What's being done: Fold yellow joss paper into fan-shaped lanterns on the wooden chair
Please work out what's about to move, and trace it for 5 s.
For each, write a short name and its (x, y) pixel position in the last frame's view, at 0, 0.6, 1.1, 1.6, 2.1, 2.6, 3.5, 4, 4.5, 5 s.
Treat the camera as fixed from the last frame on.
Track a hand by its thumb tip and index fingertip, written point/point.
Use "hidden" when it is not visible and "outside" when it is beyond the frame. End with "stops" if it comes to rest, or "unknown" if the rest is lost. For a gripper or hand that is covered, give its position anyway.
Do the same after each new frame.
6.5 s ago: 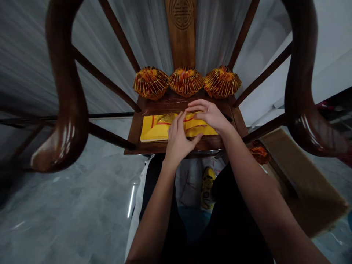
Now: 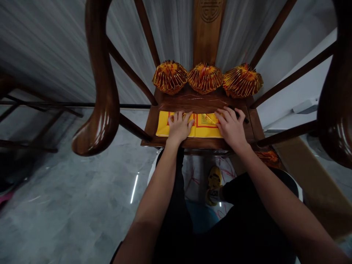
yellow joss paper stack with red and gold print: (195, 125) (195, 124) (199, 126) (208, 130) (213, 131) (214, 134) (211, 133) stops
left hand: (193, 120)/(191, 113) (189, 117)/(191, 114) (192, 118)/(191, 113) (198, 125)/(191, 119) (195, 127)/(197, 121) (194, 129)/(199, 127) (190, 148)/(192, 133) (188, 149)/(191, 136) (187, 148)/(189, 138) (206, 130)/(208, 121)
right hand: (219, 123)/(212, 114) (223, 137)/(211, 133) (218, 136)/(221, 129) (227, 121)/(230, 121) (192, 136)/(205, 116) (202, 142)/(198, 123) (196, 141)/(188, 131) (193, 138)/(192, 123) (190, 142)/(188, 127) (192, 140)/(187, 126)

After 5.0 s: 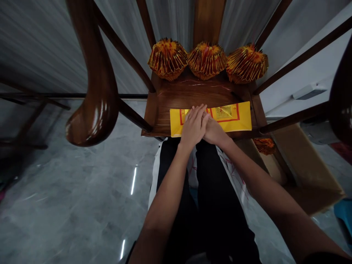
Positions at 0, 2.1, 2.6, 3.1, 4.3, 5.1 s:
left hand: (208, 116)/(210, 107) (199, 121)/(198, 108) (199, 121)/(198, 108) (198, 120)/(196, 107) (195, 122)/(194, 108) (203, 127)/(201, 112)

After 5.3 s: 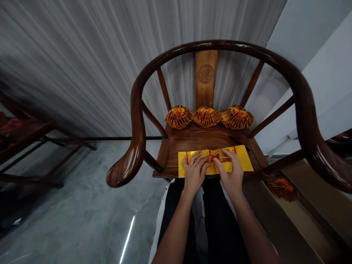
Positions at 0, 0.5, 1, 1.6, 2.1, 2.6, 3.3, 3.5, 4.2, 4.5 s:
right hand: (216, 159)/(221, 150) (231, 153)/(233, 151) (242, 154)/(235, 145) (241, 154)/(240, 147) (239, 154)/(239, 153) (236, 161)/(235, 161) (195, 167)/(192, 159) (209, 157)/(205, 149) (213, 161)/(207, 153) (238, 153)/(240, 146)

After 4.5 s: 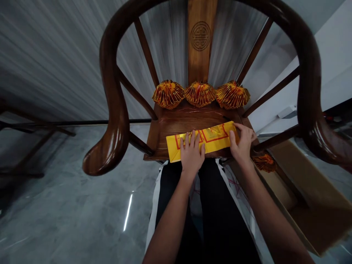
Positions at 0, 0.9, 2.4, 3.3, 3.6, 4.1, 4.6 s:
right hand: (230, 134)/(233, 127) (197, 139)/(189, 138) (220, 135)/(222, 120) (221, 132)/(224, 118) (221, 134)/(225, 121) (220, 135)/(224, 132) (187, 153)/(180, 147)

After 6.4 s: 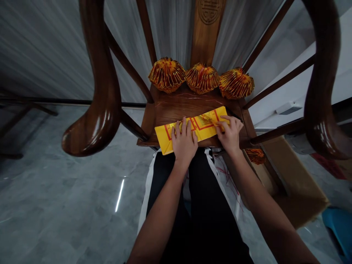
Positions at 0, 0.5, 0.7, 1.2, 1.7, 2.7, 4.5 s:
left hand: (194, 133)/(191, 120) (198, 133)/(189, 119) (198, 134)/(188, 119) (178, 137)/(178, 135) (167, 141)/(165, 143) (193, 129)/(189, 117) unknown
right hand: (219, 127)/(217, 123) (228, 127)/(222, 131) (198, 135)/(190, 141) (187, 122)/(183, 115) (177, 136)/(176, 119) (216, 116)/(222, 107) (182, 128)/(178, 123)

